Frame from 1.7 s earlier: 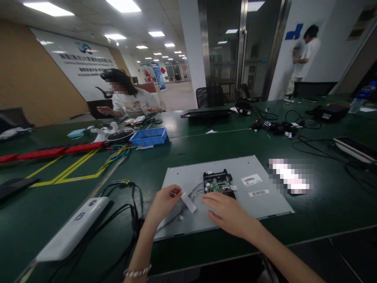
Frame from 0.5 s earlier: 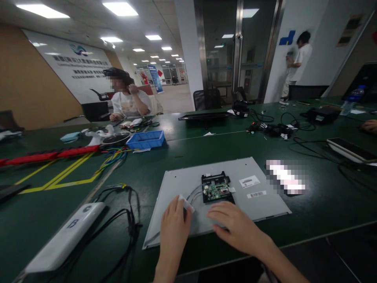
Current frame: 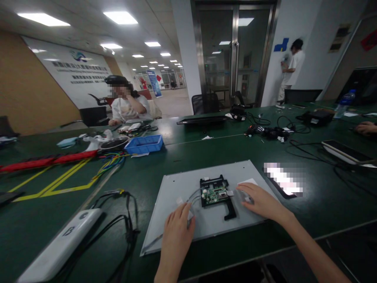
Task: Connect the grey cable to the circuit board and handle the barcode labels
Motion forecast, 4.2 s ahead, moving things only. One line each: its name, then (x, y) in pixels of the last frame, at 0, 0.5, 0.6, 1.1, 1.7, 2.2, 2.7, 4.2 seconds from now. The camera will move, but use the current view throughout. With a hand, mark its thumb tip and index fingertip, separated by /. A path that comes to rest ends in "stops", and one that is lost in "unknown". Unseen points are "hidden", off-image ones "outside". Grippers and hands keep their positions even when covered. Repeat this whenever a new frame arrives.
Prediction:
long white tape strip: (184, 207) (181, 201) (176, 198) (175, 197) (176, 197) (175, 195) (174, 201) (174, 201)
grey cable: (193, 197) (193, 197) (193, 197) (193, 197) (193, 197) (193, 197) (179, 216) hidden
left hand: (191, 218)/(191, 206) (177, 210)/(178, 206) (175, 209)/(177, 207) (175, 209)/(177, 206) (177, 209)/(177, 202) (181, 206)/(182, 199) (207, 178)/(207, 181) (203, 177)/(204, 172)
right hand: (245, 203)/(237, 188) (242, 195)/(235, 192) (243, 196)/(234, 188) (238, 199)/(232, 192) (236, 199)/(230, 188) (241, 197)/(232, 194) (247, 198)/(240, 194) (248, 198)/(242, 194)

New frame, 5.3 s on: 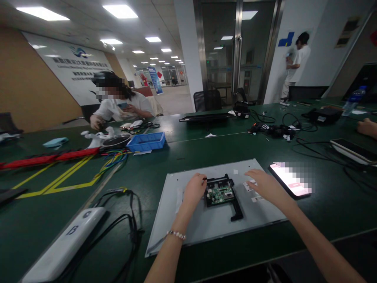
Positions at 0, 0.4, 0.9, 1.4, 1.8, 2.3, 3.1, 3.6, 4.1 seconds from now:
long white tape strip: (178, 200) (178, 200) (178, 200) (178, 200) (178, 200) (178, 200) (179, 196) (179, 193) (178, 190)
left hand: (205, 180)/(207, 180) (205, 181)/(207, 181) (205, 181)/(207, 180) (205, 180)/(206, 177) (186, 179)/(183, 180) (186, 181)/(182, 187) (177, 188)/(180, 188) (200, 179)/(200, 169) (218, 206)/(217, 179)
right hand: (249, 181)/(244, 175) (239, 173)/(237, 175) (233, 174)/(229, 172) (240, 175)/(237, 176) (243, 175)/(239, 172) (262, 196)/(251, 190) (260, 180)/(253, 179) (247, 174)/(242, 167) (238, 174)/(234, 175)

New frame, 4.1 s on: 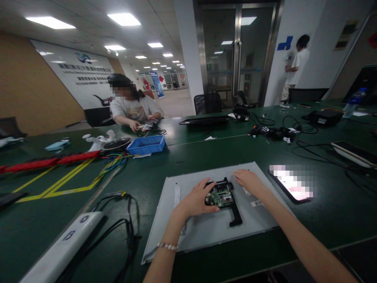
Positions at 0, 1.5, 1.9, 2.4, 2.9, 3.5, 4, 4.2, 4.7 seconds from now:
small white tape piece: (234, 175) (234, 175) (234, 175) (228, 175) (218, 180) (209, 179) stops
left hand: (217, 211)/(216, 183) (217, 211)/(215, 181) (217, 208)/(212, 179) (216, 210)/(212, 179) (216, 209)/(210, 177) stops
right hand: (237, 178)/(234, 178) (237, 179)/(234, 174) (237, 177)/(235, 178) (231, 176)/(228, 175) (222, 180)/(220, 182) (214, 181)/(212, 183) (214, 182)/(212, 184) (214, 182)/(213, 184) (215, 180)/(209, 179)

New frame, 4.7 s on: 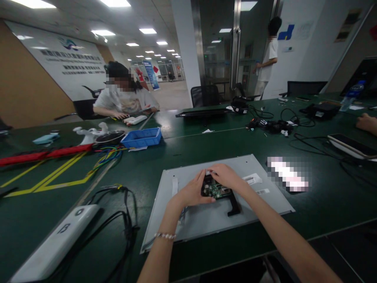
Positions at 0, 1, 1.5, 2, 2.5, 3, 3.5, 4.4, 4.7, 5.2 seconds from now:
long white tape strip: (175, 186) (175, 186) (175, 186) (175, 186) (175, 186) (175, 186) (175, 186) (175, 186) (173, 192) (171, 202)
left hand: (213, 201)/(206, 170) (225, 201)/(226, 178) (227, 200)/(230, 180) (225, 200)/(235, 187) (224, 199)/(234, 185) (223, 199)/(234, 183) (223, 199)/(234, 190) (190, 178)/(194, 169) (175, 186)/(177, 180) (176, 185)/(177, 187)
right hand: (212, 172)/(206, 172) (260, 181)/(255, 176) (240, 184)/(234, 181) (234, 187)/(233, 185) (236, 186)/(231, 182) (237, 186)/(233, 183) (234, 188)/(230, 182) (241, 182)/(237, 183) (239, 184)/(236, 185) (235, 183)/(229, 182)

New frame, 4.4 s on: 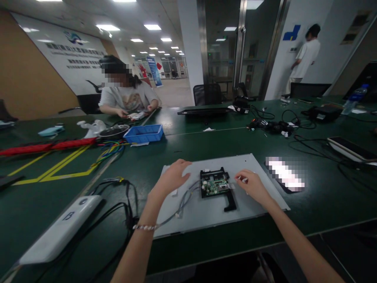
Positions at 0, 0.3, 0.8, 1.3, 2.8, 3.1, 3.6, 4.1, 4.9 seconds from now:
long white tape strip: (174, 192) (174, 185) (175, 191) (180, 198) (179, 196) (180, 196) (175, 183) (173, 183) (171, 185)
left hand: (190, 174)/(193, 165) (175, 181)/(177, 176) (175, 180)/(177, 182) (178, 193)/(177, 185) (193, 213)/(193, 200) (181, 211)/(190, 201) (175, 194)/(182, 188) (198, 175)/(200, 172) (201, 162)/(203, 163)
right hand: (239, 180)/(235, 181) (237, 182)/(234, 183) (233, 180)/(227, 179) (186, 236)/(182, 212) (240, 194)/(233, 186) (237, 189)/(232, 189) (255, 179)/(250, 178) (253, 179)/(247, 178) (252, 180)/(246, 179)

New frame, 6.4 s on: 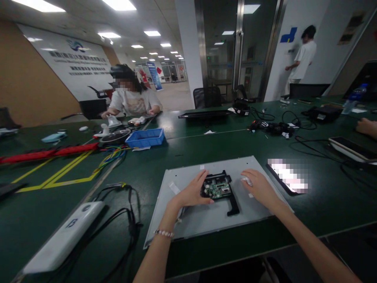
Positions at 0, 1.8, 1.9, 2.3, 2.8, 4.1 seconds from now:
long white tape strip: (174, 189) (174, 189) (174, 189) (177, 193) (179, 198) (176, 187)
small white tape piece: (202, 167) hidden (232, 166) stops
left hand: (212, 203)/(209, 171) (208, 187)/(200, 166) (202, 180)/(193, 164) (183, 179)/(175, 176) (174, 183)/(176, 183) (212, 202)/(208, 174)

